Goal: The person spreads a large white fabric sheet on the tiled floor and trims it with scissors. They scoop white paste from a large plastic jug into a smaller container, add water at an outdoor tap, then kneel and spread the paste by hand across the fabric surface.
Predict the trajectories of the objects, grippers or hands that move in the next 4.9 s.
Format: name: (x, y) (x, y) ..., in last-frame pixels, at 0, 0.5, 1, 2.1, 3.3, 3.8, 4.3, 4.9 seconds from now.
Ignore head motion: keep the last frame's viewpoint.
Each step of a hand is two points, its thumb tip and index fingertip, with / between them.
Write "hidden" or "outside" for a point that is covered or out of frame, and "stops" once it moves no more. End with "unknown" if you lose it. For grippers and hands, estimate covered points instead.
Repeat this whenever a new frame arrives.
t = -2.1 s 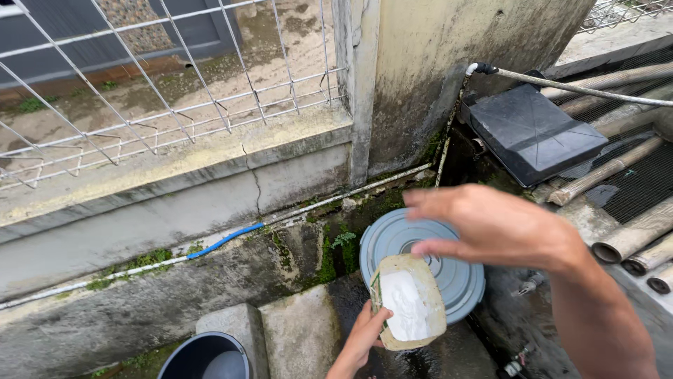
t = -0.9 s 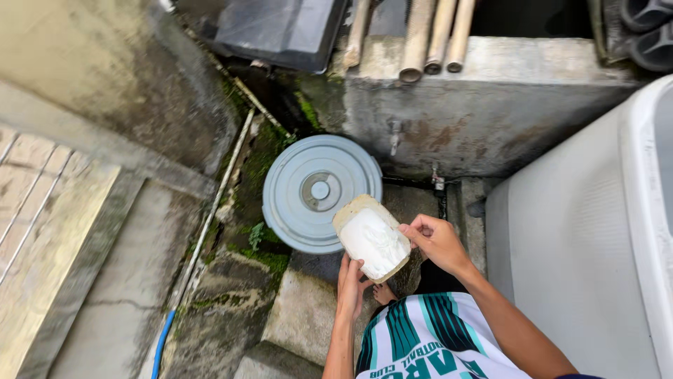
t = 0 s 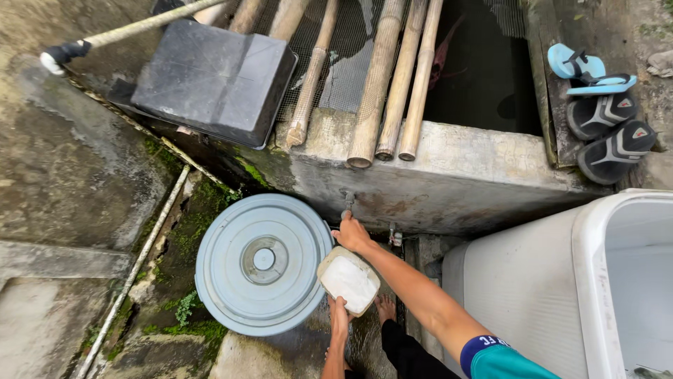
cut plastic jug container with white paste: (348, 281) (353, 271) (361, 260) (348, 234) stops
left hand: (343, 296)/(334, 282) (345, 286)/(337, 277) (355, 272)/(351, 271) (344, 247)/(335, 238) (341, 246)/(332, 237) (341, 244)/(329, 234) (343, 246)/(327, 237) (344, 249)/(328, 241)
right hand: (324, 227)/(346, 204) (354, 224)/(341, 214) (359, 225)/(340, 214) (356, 223)/(348, 209) (343, 221)/(343, 217) (335, 222)/(335, 221) (339, 223)/(338, 216) (358, 225)/(358, 212)

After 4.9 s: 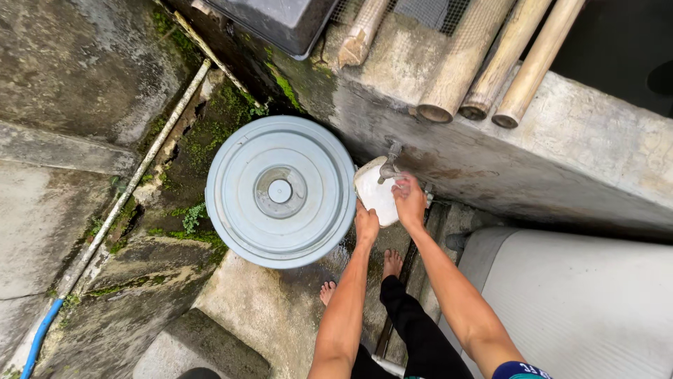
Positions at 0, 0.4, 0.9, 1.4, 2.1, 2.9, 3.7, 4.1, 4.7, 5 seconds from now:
cut plastic jug container with white paste: (379, 193) (379, 193) (380, 190) (378, 212) (376, 201) (365, 198) (351, 227) (371, 215) (394, 212) (396, 210)
left hand: (371, 208)/(356, 193) (370, 207)/(359, 192) (370, 207)/(359, 192) (367, 233)/(354, 215) (369, 213)/(355, 203) (354, 204)/(342, 203) (312, 237)/(307, 226) (336, 240)/(316, 203) (367, 221)/(341, 189) (367, 219)/(344, 190)
right hand: (395, 188)/(399, 171) (398, 181)/(396, 167) (381, 194)/(386, 199) (380, 227)/(375, 209) (374, 212)/(373, 197) (383, 209)/(389, 187) (393, 219)/(380, 203) (432, 215)/(416, 195) (463, 202)/(446, 179) (461, 197)/(446, 174)

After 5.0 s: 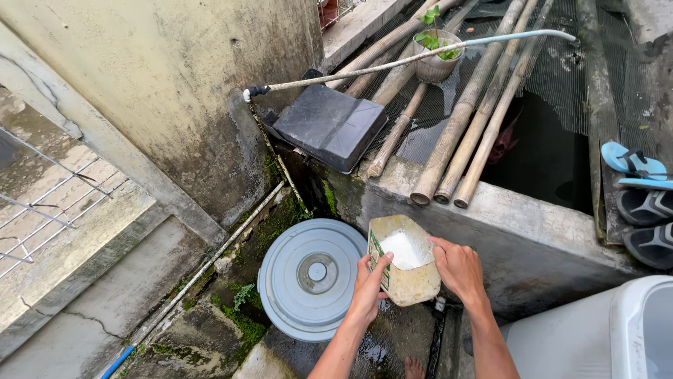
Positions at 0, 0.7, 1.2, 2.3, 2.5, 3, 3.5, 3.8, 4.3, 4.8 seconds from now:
cut plastic jug container with white paste: (404, 259) (398, 265) (399, 267) (372, 293) (373, 304) (391, 304) (395, 296) (394, 296) (393, 297) (388, 296)
left hand: (387, 256)/(372, 253) (380, 265)/(366, 260) (379, 267)/(365, 263) (365, 305)/(345, 299) (366, 315)/(345, 309) (384, 311)/(365, 307) (389, 304)/(372, 300) (386, 305)/(370, 300) stops
right hand: (440, 248)/(431, 238) (427, 254)/(422, 243) (427, 256)/(422, 245) (415, 280)/(419, 267) (409, 279)/(412, 268) (390, 266)/(402, 254) (396, 272)/(404, 258) (405, 269)/(396, 259) (416, 278)/(418, 263) (383, 271)/(387, 275)

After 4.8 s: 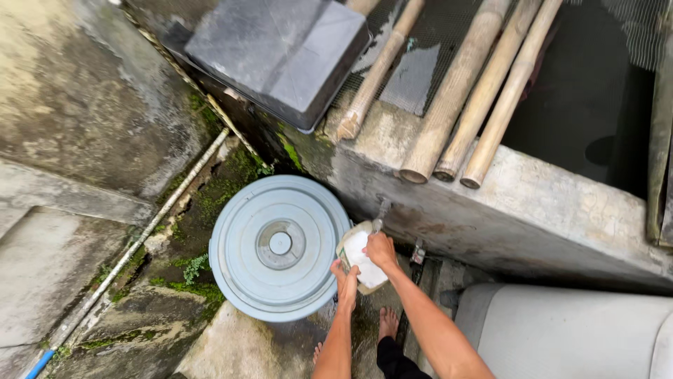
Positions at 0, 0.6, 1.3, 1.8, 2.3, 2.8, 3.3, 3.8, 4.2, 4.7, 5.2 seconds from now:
cut plastic jug container with white paste: (364, 257) (363, 257) (307, 335) outside outside outside outside outside outside outside outside
left hand: (357, 268)/(340, 258) (357, 262)/(335, 259) (301, 353)/(279, 352) outside outside outside outside outside outside outside outside
right hand: (359, 236)/(363, 239) (367, 275)/(371, 264) (309, 349)/(293, 330) outside outside outside outside outside outside outside outside

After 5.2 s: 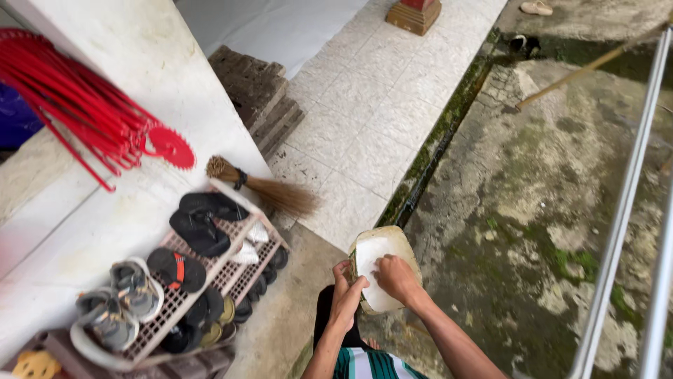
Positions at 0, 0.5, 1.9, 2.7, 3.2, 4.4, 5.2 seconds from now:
cut plastic jug container with white paste: (385, 270) (359, 155) outside outside outside outside outside
left hand: (366, 281)/(352, 263) (342, 160)/(330, 152) outside outside outside outside outside
right hand: (375, 272)/(377, 264) (352, 170)/(353, 162) outside outside outside outside outside

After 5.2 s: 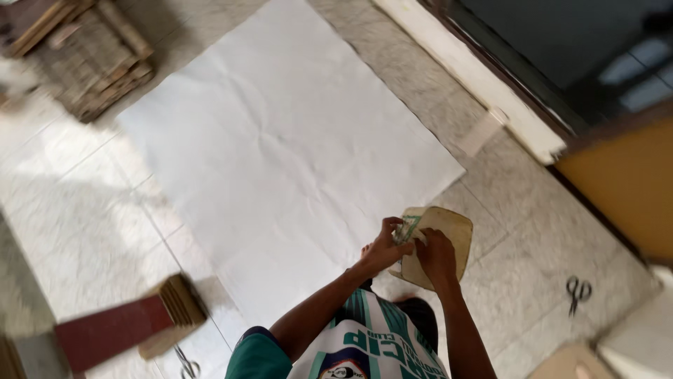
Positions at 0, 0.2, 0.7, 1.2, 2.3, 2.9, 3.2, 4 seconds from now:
cut plastic jug container with white paste: (433, 247) (449, 235) (475, 239) (459, 244) (390, 312) (355, 310) (339, 255) (292, 135)
left hand: (410, 247)/(398, 221) (430, 242)/(411, 219) (458, 257)/(427, 238) (447, 265)/(414, 249) (384, 336)/(354, 327) (342, 337)/(322, 322) (327, 279)/(310, 270) (280, 153)/(265, 151)
right hand: (416, 241)/(420, 232) (430, 232)/(431, 222) (450, 243)/(445, 232) (436, 248)/(430, 239) (384, 316)/(371, 302) (351, 312)/(342, 305) (337, 262)/(333, 259) (293, 148)/(292, 145)

